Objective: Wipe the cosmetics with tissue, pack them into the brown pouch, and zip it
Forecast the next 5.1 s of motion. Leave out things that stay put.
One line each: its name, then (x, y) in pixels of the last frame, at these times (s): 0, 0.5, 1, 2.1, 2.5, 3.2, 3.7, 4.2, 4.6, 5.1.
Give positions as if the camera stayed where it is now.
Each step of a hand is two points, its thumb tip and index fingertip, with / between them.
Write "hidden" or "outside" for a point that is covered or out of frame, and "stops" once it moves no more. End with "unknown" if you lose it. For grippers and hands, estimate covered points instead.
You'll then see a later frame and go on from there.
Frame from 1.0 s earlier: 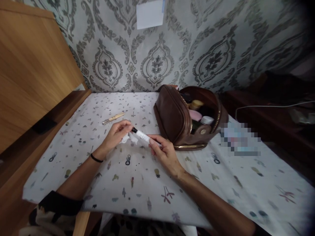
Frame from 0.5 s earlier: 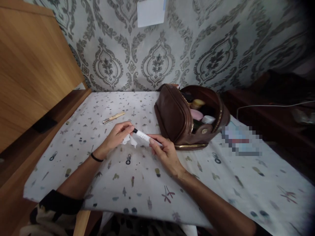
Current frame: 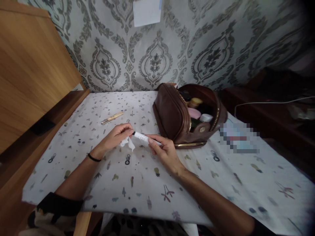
white cosmetic tube with black cap: (145, 138) (148, 137) (154, 141) stops
crumpled white tissue: (127, 142) (124, 145) (133, 167) (135, 168) stops
left hand: (134, 129)/(131, 137) (134, 131)/(129, 141) (148, 161)/(143, 160) (150, 161)/(146, 162) (148, 164)/(143, 160) (148, 163)/(142, 159) stops
right hand: (148, 139)/(143, 138) (153, 134)/(148, 131) (160, 130)/(152, 135) (160, 130)/(154, 135) (159, 130)/(151, 134) stops

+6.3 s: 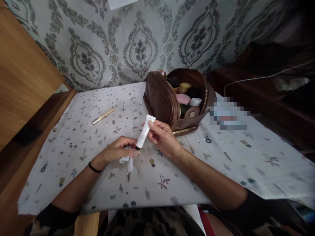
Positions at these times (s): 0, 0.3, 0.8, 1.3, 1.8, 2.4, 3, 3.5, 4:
white cosmetic tube with black cap: (145, 133) (144, 133) (144, 133) (144, 133) (144, 135) (144, 135) (144, 131) (135, 127) (133, 128)
crumpled white tissue: (128, 162) (127, 162) (127, 162) (127, 162) (126, 163) (126, 164) (125, 159) (118, 137) (119, 136)
left hand: (141, 153)/(137, 154) (141, 153)/(139, 155) (141, 154)/(139, 155) (140, 154)/(140, 156) (139, 153)/(141, 157) (139, 154)/(141, 158) (137, 148)/(133, 151) (119, 121)/(120, 129) (116, 121)/(119, 128)
right hand: (148, 120)/(144, 128) (148, 121)/(144, 127) (148, 121)/(142, 125) (148, 121)/(142, 126) (148, 121)/(143, 127) (147, 122)/(148, 131) (148, 120)/(147, 126) (141, 128)/(141, 130) (141, 129)/(141, 134)

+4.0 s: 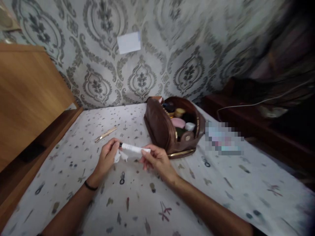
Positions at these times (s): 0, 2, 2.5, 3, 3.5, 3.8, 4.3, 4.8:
white cosmetic tube with black cap: (134, 149) (193, 106) (192, 110) (203, 111) (181, 118) (180, 120) (178, 124) (182, 123)
left hand: (119, 141)/(120, 147) (121, 141)/(120, 145) (124, 143)/(123, 146) (126, 144)/(125, 148) stops
right hand: (141, 150)/(141, 154) (196, 110)/(191, 109) (196, 117)/(192, 116) (216, 101)/(212, 105) (186, 108)/(180, 111) (182, 114)/(176, 118) (181, 121)/(171, 122) (181, 126)/(177, 126)

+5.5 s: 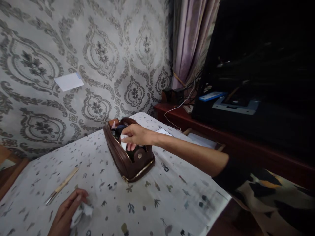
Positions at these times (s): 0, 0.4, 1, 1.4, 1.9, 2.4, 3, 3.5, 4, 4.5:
gold cosmetic tube with metallic cap: (62, 186) (62, 186) (62, 186) (62, 186) (62, 186) (64, 184) (94, 188) (87, 218) (87, 214) (89, 223)
crumpled white tissue: (81, 213) (81, 214) (81, 213) (80, 215) (63, 200) (63, 190) (99, 198) (76, 197) (71, 203) (81, 205)
left hand: (82, 193)/(85, 197) (82, 194)/(86, 196) (83, 192)/(86, 198) (83, 192)/(86, 197) (59, 184)/(67, 187) (63, 189)/(65, 187) (97, 191)/(97, 182) (75, 188)/(78, 194) (73, 190)/(78, 193) (82, 191)/(84, 198)
right hand: (121, 141)/(125, 143) (125, 139)/(126, 141) (130, 138)/(124, 138) (130, 136)/(130, 140) (99, 223)/(109, 224) (94, 207)/(98, 205) (94, 205)/(89, 190) outside/(82, 227) (90, 235)/(94, 218) (91, 224)/(91, 221)

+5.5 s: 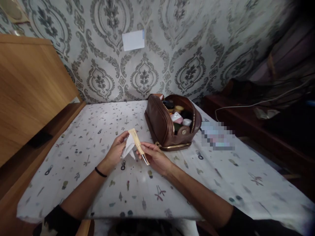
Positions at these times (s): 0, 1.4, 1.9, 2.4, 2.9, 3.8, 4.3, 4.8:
gold cosmetic tube with metallic cap: (138, 146) (132, 139) (131, 141) (129, 141) (131, 139) (140, 147) (142, 151) (134, 141)
crumpled white tissue: (129, 147) (137, 152) (130, 145) (117, 136) (118, 138) (118, 163) (123, 171) (113, 145)
left hand: (135, 139)/(135, 135) (141, 145)/(136, 138) (132, 137)/(126, 129) (119, 129)/(117, 131) (118, 131)/(117, 134) (132, 154)/(120, 160) (136, 165)/(130, 171) (120, 134)/(117, 141)
right hand: (140, 146)/(136, 146) (135, 154)/(134, 145) (136, 154)/(134, 144) (135, 155)/(135, 149) (143, 143)/(141, 142) (149, 137)/(147, 135) (149, 137)/(145, 135) (146, 140)/(145, 141)

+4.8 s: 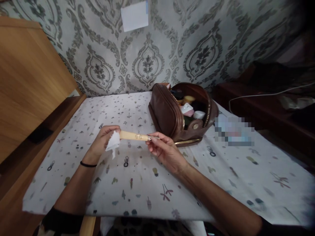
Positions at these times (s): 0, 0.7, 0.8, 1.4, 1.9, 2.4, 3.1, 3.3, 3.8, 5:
gold cosmetic tube with metallic cap: (137, 137) (130, 142) (130, 142) (132, 145) (136, 138) (133, 143) (139, 138) (136, 136) (147, 148) (133, 148)
crumpled white tissue: (113, 142) (111, 138) (111, 139) (120, 139) (142, 157) (128, 147) (138, 157) (136, 155) (134, 167) (117, 146)
left hand: (121, 130)/(118, 138) (117, 126)/(114, 134) (118, 126)/(114, 135) (119, 125)/(125, 129) (151, 153)/(143, 136) (133, 133)/(132, 132) (145, 144)/(142, 142) (142, 140)/(140, 144) (148, 162)/(145, 158) (122, 130)/(127, 133)
right hand: (151, 137)/(149, 137) (141, 152)/(139, 148) (140, 154)/(138, 149) (137, 154)/(134, 155) (141, 151)/(137, 151) (140, 149)/(141, 155) (140, 153)/(139, 151) (139, 151)/(138, 151) (148, 139)/(147, 140) (135, 158)/(140, 164)

